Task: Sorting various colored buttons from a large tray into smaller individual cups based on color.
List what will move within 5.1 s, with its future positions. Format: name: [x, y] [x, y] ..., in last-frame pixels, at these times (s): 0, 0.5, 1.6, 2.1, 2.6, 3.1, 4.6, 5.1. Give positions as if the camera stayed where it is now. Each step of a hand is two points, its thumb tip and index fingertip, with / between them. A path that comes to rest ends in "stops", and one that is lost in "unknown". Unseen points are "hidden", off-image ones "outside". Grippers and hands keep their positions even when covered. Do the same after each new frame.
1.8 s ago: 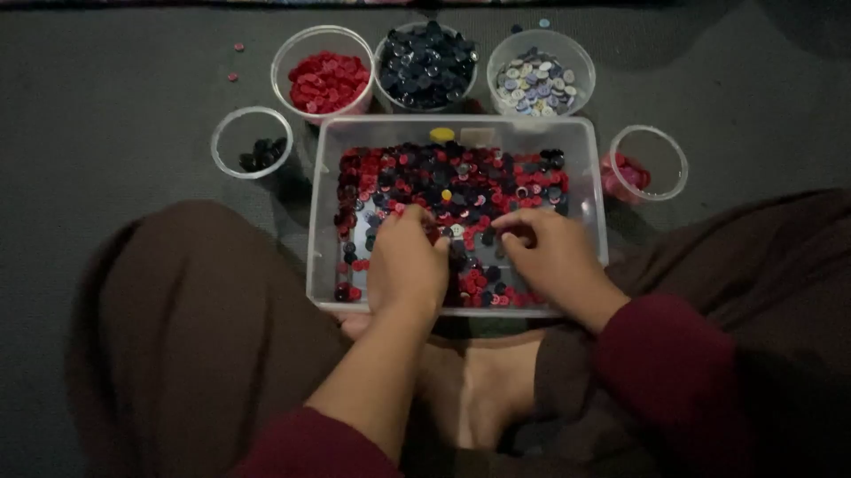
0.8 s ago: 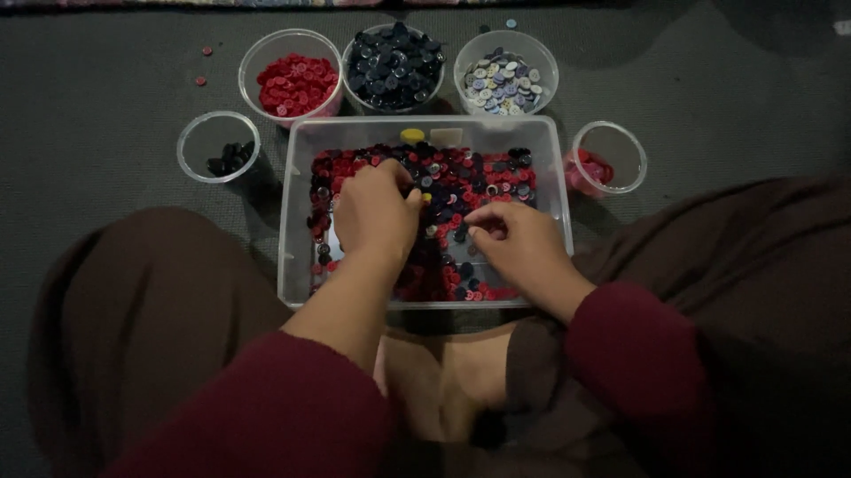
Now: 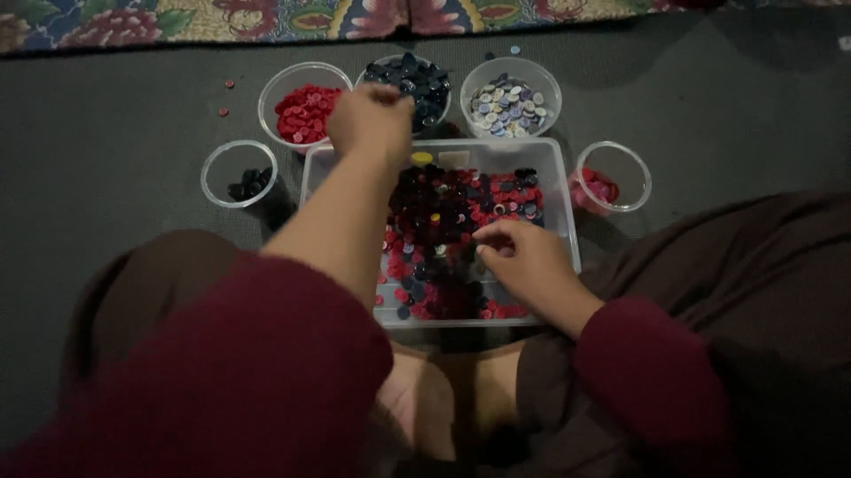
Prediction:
glossy dark button: [403, 97] [403, 79] stops
small red button: hidden hidden hidden hidden hidden [485, 231] [456, 243] [456, 260]
left hand: [403, 107]/[398, 101] [404, 190]/[396, 189] [395, 87]/[392, 88] [367, 163]/[354, 144] [404, 284]/[410, 275] [397, 261]/[402, 253] [451, 257]/[447, 245] [448, 275]/[450, 260]
right hand: [486, 254]/[479, 241] [477, 244]/[471, 227] [473, 238]/[466, 223] [454, 240]/[463, 188] [460, 278]/[453, 267] [483, 242]/[478, 229] [463, 252]/[460, 247] [464, 272]/[459, 264]

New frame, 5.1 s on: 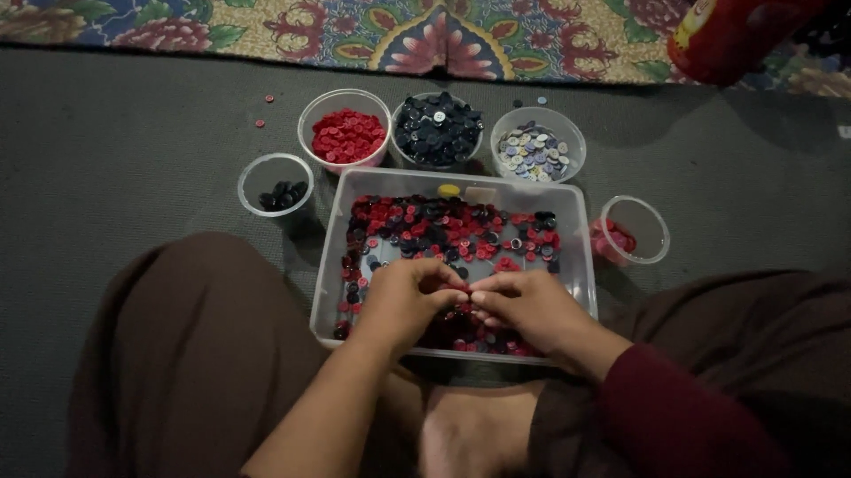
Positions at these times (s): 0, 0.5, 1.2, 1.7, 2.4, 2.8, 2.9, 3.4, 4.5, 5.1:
small red button: [468, 288] [395, 207] hidden hidden hidden hidden hidden hidden hidden hidden
small red button: hidden hidden hidden hidden hidden [432, 238] [426, 237] [410, 197] hidden hidden
left hand: [459, 301]/[462, 287] [389, 207]/[387, 211] [466, 266]/[436, 222] [435, 273]/[425, 287] [432, 249]/[425, 246] [424, 248]/[422, 236] [426, 250]/[422, 238] [399, 207]/[414, 209] [411, 237]/[414, 245] [381, 225]/[382, 228]
right hand: [474, 300]/[470, 292] [483, 305]/[476, 289] [505, 301]/[487, 272] [511, 299]/[490, 280] [505, 296]/[484, 281] [473, 260]/[459, 245] [459, 249]/[451, 234] [462, 246]/[461, 242] [464, 270]/[469, 239] [419, 151]/[407, 132]

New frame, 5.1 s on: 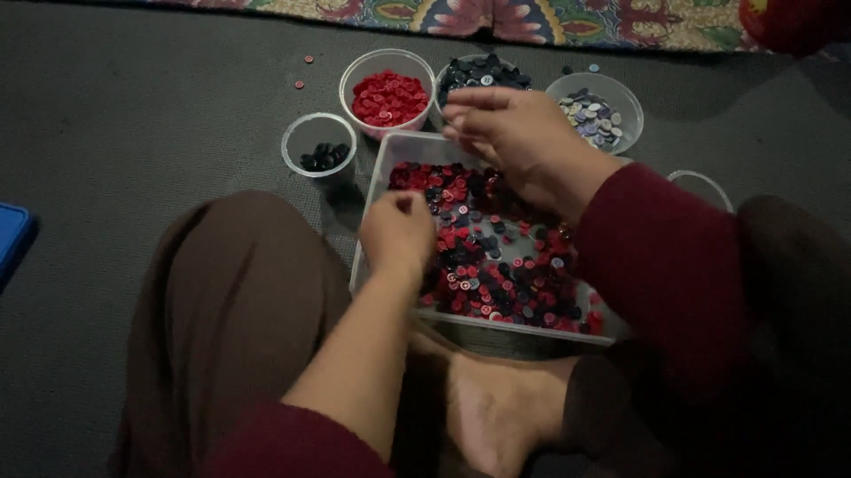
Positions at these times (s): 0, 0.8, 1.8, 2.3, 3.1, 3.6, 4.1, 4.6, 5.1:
small red button: hidden hidden [513, 228] [498, 249] [487, 242] hidden hidden hidden hidden
left hand: [416, 200]/[416, 204] [432, 241]/[435, 241] [439, 240]/[438, 236] [408, 122]/[382, 105] [485, 245]/[475, 229] [442, 240]/[436, 218] [448, 252]/[430, 225] [481, 271]/[467, 279] [434, 220]/[406, 183]
right hand: [462, 121]/[448, 100] [478, 240]/[473, 231] [507, 243]/[511, 217] [497, 266]/[499, 240] [488, 255]/[486, 235] [415, 63]/[404, 76] [495, 268]/[472, 233] [500, 228]/[478, 181] [472, 281]/[455, 272]

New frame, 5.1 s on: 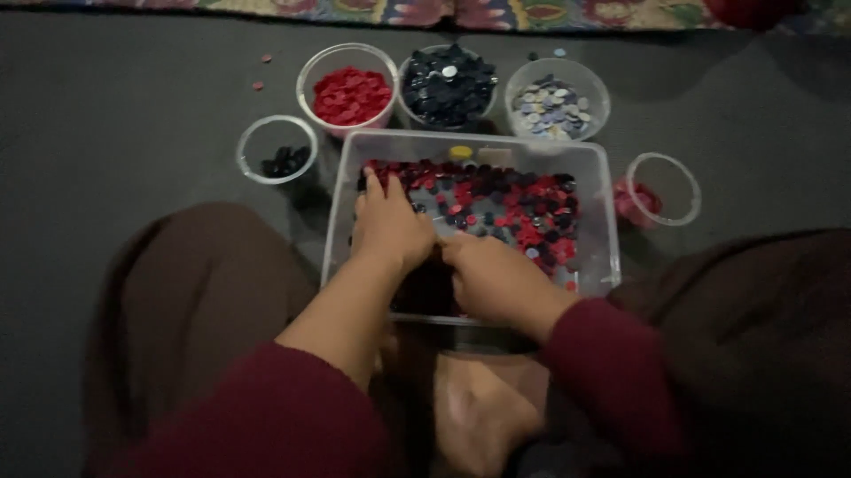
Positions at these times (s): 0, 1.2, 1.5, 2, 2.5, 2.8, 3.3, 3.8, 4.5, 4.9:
small red button: hidden hidden [485, 213] [510, 221] [504, 226] [505, 242] hidden hidden hidden hidden
left hand: [419, 216]/[390, 180] [421, 234]/[426, 224] [449, 229]/[441, 211] [449, 242]/[451, 229] [412, 145]/[409, 143] [390, 122]/[364, 102] [422, 240]/[402, 220] [464, 290]/[420, 241] [445, 238]/[435, 219] [465, 257]/[476, 220]
right hand: [460, 277]/[442, 269] [485, 233]/[487, 207] [494, 221]/[491, 206] [513, 234]/[512, 217] [500, 239]/[501, 222] [512, 252]/[503, 241] [470, 140]/[467, 125] [514, 294]/[535, 257] [535, 250]/[526, 227] [500, 225]/[471, 192]

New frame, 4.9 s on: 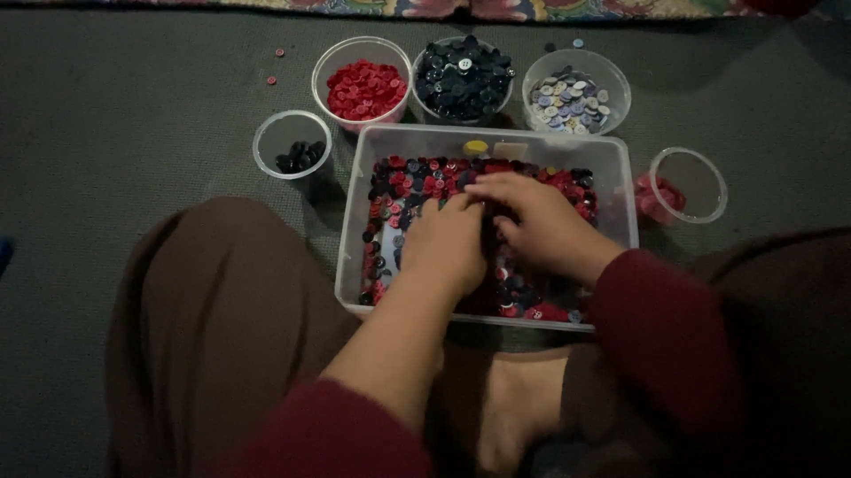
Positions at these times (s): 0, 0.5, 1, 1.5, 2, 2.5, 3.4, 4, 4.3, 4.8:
left hand: [468, 252]/[478, 215] [445, 244]/[435, 236] [457, 253]/[458, 242] [436, 232]/[433, 218] [439, 221]/[433, 219] [446, 236]/[437, 230] [358, 104]/[364, 97] [416, 228]/[408, 211] [439, 249]/[426, 216] [456, 281]/[459, 273]
right hand: [502, 220]/[472, 186] [524, 239]/[512, 228] [500, 252]/[483, 223] [511, 262]/[498, 233] [490, 267]/[480, 235] [481, 273]/[471, 244] [482, 262]/[478, 255] [386, 75]/[405, 62] [444, 223]/[433, 206] [536, 255]/[535, 243]

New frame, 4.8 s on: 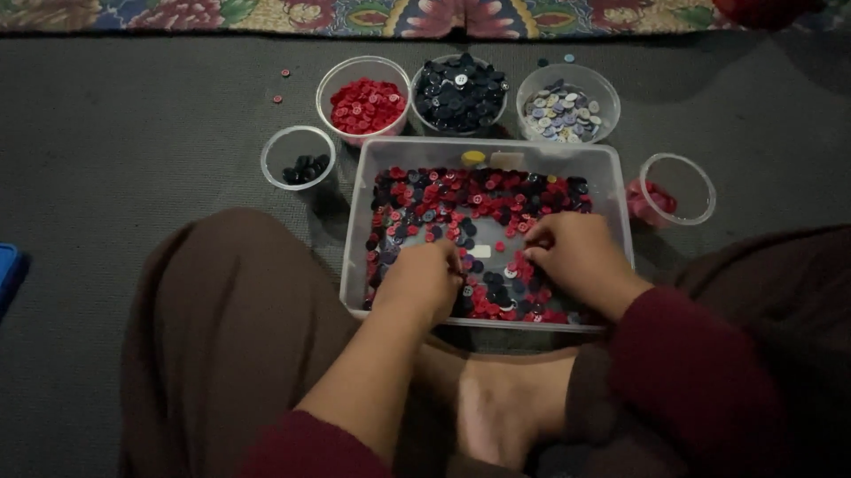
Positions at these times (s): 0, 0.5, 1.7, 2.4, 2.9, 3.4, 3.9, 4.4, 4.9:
small red button: hidden hidden hidden hidden hidden hidden [466, 222] [446, 215] hidden
left hand: [455, 283]/[457, 275] [407, 246]/[403, 226] [420, 241]/[413, 224] [440, 245]/[417, 224] [477, 217]/[457, 201] [459, 215]/[460, 210] [459, 231]/[458, 222] [439, 224]/[445, 220] [397, 138]/[391, 130]
right hand: [533, 256]/[532, 245] [544, 231]/[536, 218] [452, 113]/[454, 82] [520, 268]/[486, 264] [547, 249]/[519, 244] [535, 237]/[519, 229] [494, 223]/[495, 205] [483, 218]/[496, 207] [494, 231]/[493, 222]

